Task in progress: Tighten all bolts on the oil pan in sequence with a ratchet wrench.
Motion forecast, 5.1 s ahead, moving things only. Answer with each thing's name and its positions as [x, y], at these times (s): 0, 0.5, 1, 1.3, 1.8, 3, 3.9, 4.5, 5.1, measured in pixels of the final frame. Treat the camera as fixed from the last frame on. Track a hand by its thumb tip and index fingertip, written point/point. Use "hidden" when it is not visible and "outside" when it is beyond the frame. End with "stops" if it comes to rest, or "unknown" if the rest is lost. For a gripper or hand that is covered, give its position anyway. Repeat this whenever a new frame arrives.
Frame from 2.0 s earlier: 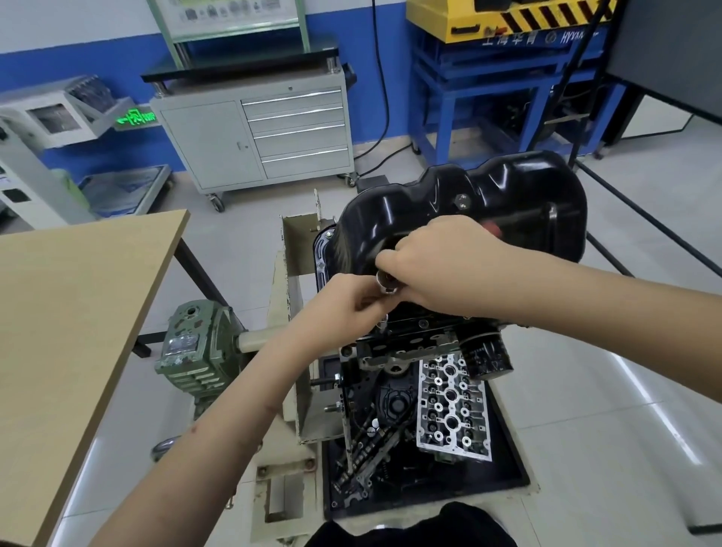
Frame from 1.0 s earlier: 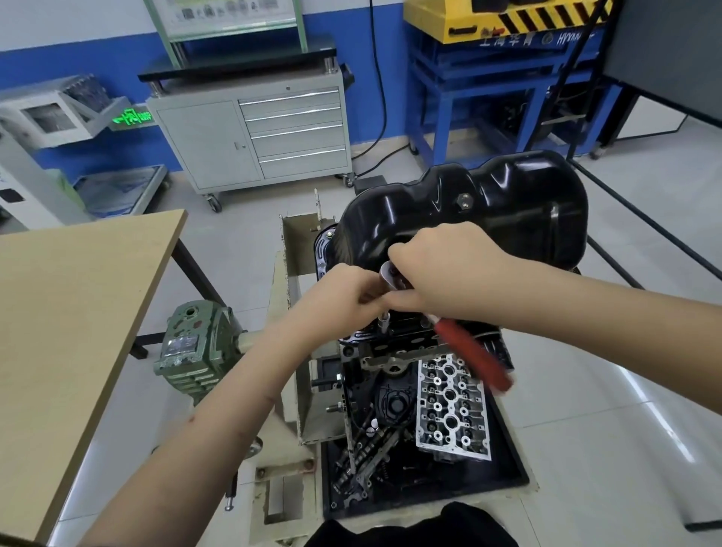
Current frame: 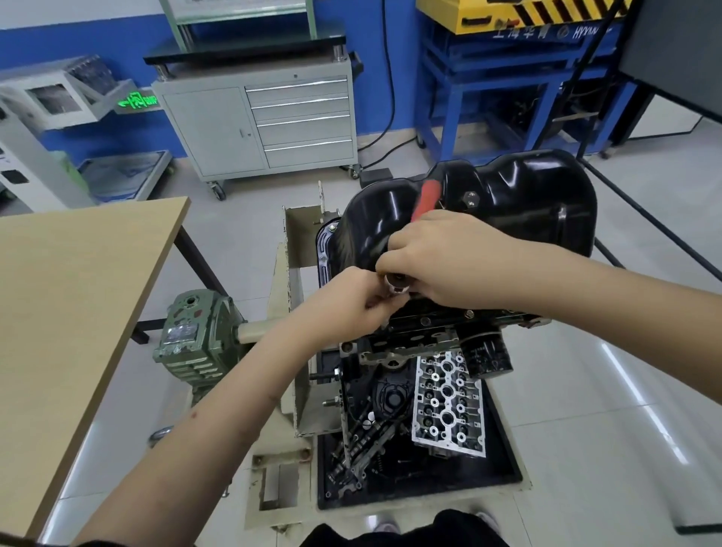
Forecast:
red-handled ratchet wrench: [421, 214] [396, 271] [447, 334] [406, 277] [472, 330] [453, 259] [465, 331] [402, 274] [400, 280]
left hand: [403, 290]/[379, 312] [399, 291]/[379, 304] [396, 296]/[384, 313] [405, 296]/[391, 307] [397, 293]/[383, 308] [407, 299]/[380, 318] [407, 300]/[400, 306] [403, 290]/[380, 313] [403, 295]/[384, 314]
right hand: [392, 280]/[379, 270] [381, 285]/[408, 273] [379, 295]/[432, 274] [392, 281]/[402, 272] [381, 291]/[420, 286] [393, 286]/[386, 267] [384, 298]/[424, 278] [388, 277]/[393, 260] [388, 288]/[400, 280]

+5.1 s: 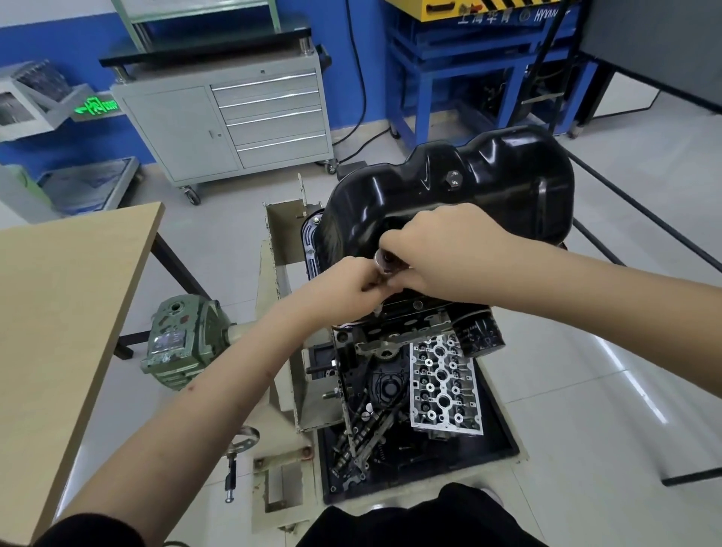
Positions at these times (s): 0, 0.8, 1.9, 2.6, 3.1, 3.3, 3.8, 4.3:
red-handled ratchet wrench: [391, 263] [439, 242] [462, 299] [389, 257] [389, 249] [408, 243] [421, 318] [457, 295]
left hand: [394, 279]/[377, 298] [397, 278]/[395, 302] [396, 270]/[372, 292] [391, 277]/[362, 300] [385, 271]/[369, 295] [390, 274]/[378, 280] [381, 278]/[384, 280] [394, 271]/[376, 291]
right hand: [380, 272]/[391, 263] [385, 269]/[375, 246] [375, 261]/[415, 251] [375, 263]/[384, 242] [369, 268]/[393, 257] [387, 269]/[377, 258] [373, 291]/[384, 307] [380, 269]/[379, 241]

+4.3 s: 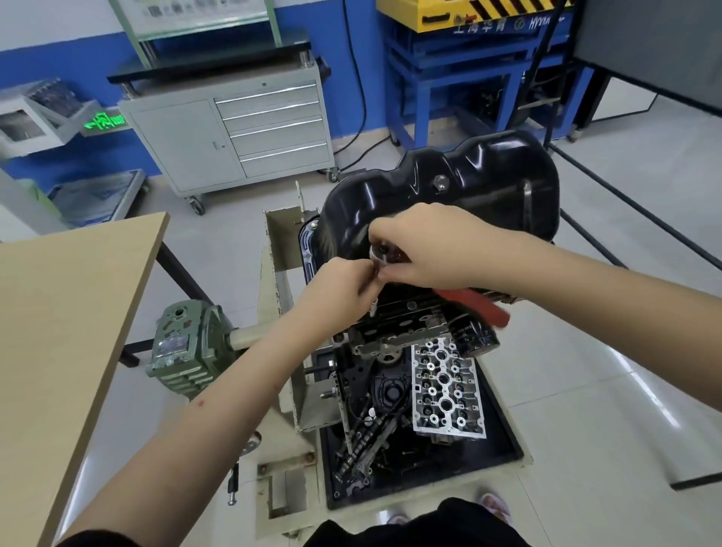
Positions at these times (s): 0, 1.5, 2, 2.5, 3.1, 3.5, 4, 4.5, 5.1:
red-handled ratchet wrench: [443, 292] [439, 279] [442, 275] [407, 245] [376, 258] [377, 266] [323, 254] [323, 252] [323, 258]
steel extension bar with socket: [376, 291] [374, 297] [374, 288] [333, 271] [327, 291] [323, 292] [322, 296] [323, 293] [325, 290]
left hand: [384, 272]/[367, 291] [383, 278]/[376, 294] [387, 271]/[383, 291] [348, 273]/[346, 291] [340, 295]/[335, 304] [331, 275]/[325, 288] [324, 275]/[309, 304] [333, 271]/[316, 300] [334, 276]/[327, 300]
right hand: [369, 268]/[368, 243] [368, 279]/[353, 251] [367, 267]/[351, 250] [325, 236]/[307, 216] [311, 269]/[290, 253] [299, 264]/[328, 252] [309, 270]/[337, 253] [312, 266]/[337, 253] [313, 265]/[322, 255]

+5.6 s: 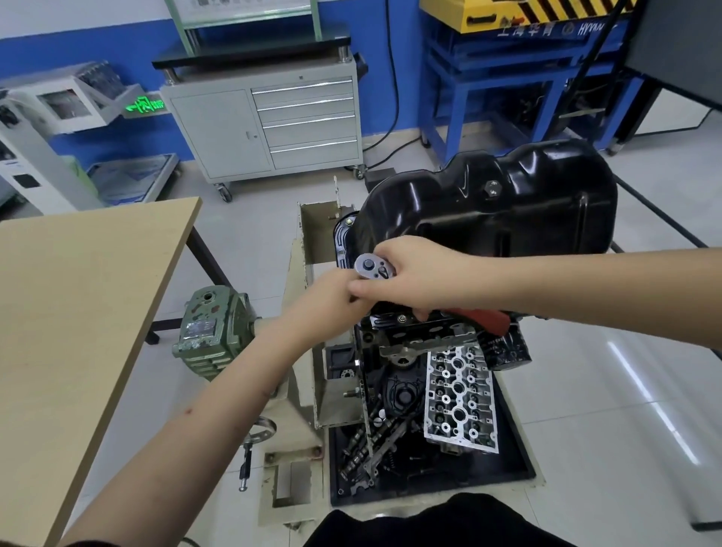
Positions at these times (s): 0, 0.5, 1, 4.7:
red-handled ratchet wrench: [434, 299] [384, 267] [399, 259] [371, 261]
left hand: [362, 286]/[360, 303] [380, 285]/[397, 300] [399, 281]/[406, 301] [378, 282]/[377, 292]
right hand: [343, 282]/[371, 289] [363, 288]/[385, 275] [384, 285]/[342, 272] [377, 271]/[335, 265]

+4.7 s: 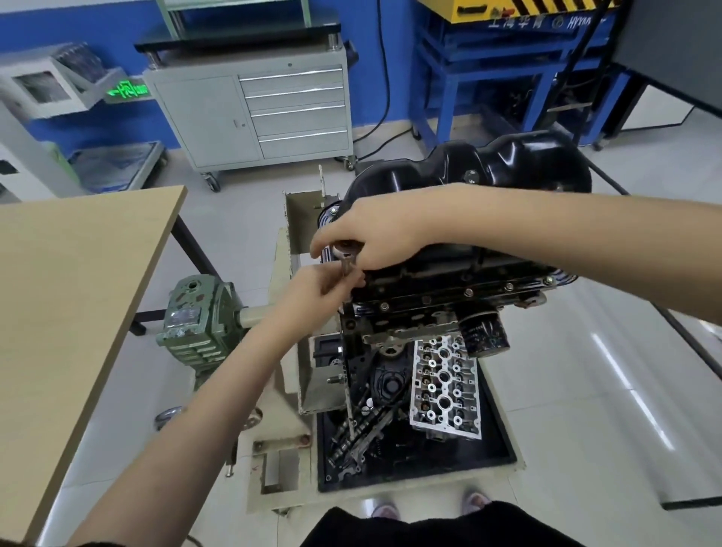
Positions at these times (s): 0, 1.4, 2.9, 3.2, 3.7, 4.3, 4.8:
red-handled ratchet wrench: [350, 248] [366, 299] [368, 319] [351, 240] [378, 309] [404, 312] [354, 247]
steel extension bar with socket: [347, 281] [334, 290] hidden [350, 272] hidden hidden [350, 278]
left hand: [358, 269]/[358, 279] [336, 280]/[325, 297] [344, 287]/[342, 291] [356, 278]/[352, 284] [350, 281]/[345, 291] [357, 287]/[360, 290] [356, 282]/[355, 291]
right hand: [355, 258]/[315, 252] [292, 265]/[296, 256] [307, 266]/[329, 261] [358, 259]/[342, 256] [311, 271]/[308, 261] [330, 268]/[328, 261] [353, 258]/[320, 267]

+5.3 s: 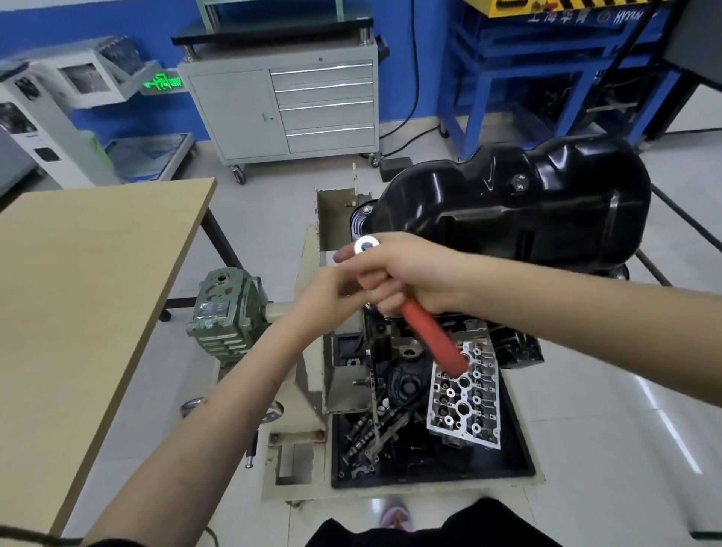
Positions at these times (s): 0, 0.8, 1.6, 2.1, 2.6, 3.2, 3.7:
red-handled ratchet wrench: [413, 310] [437, 287] [439, 249] [441, 226] [408, 329] [437, 226] [410, 258]
steel extension bar with socket: [382, 280] [379, 278] [388, 278] [395, 279] [381, 251] [362, 216] [332, 256]
right hand: [342, 269]/[342, 261] [384, 270]/[386, 256] unknown

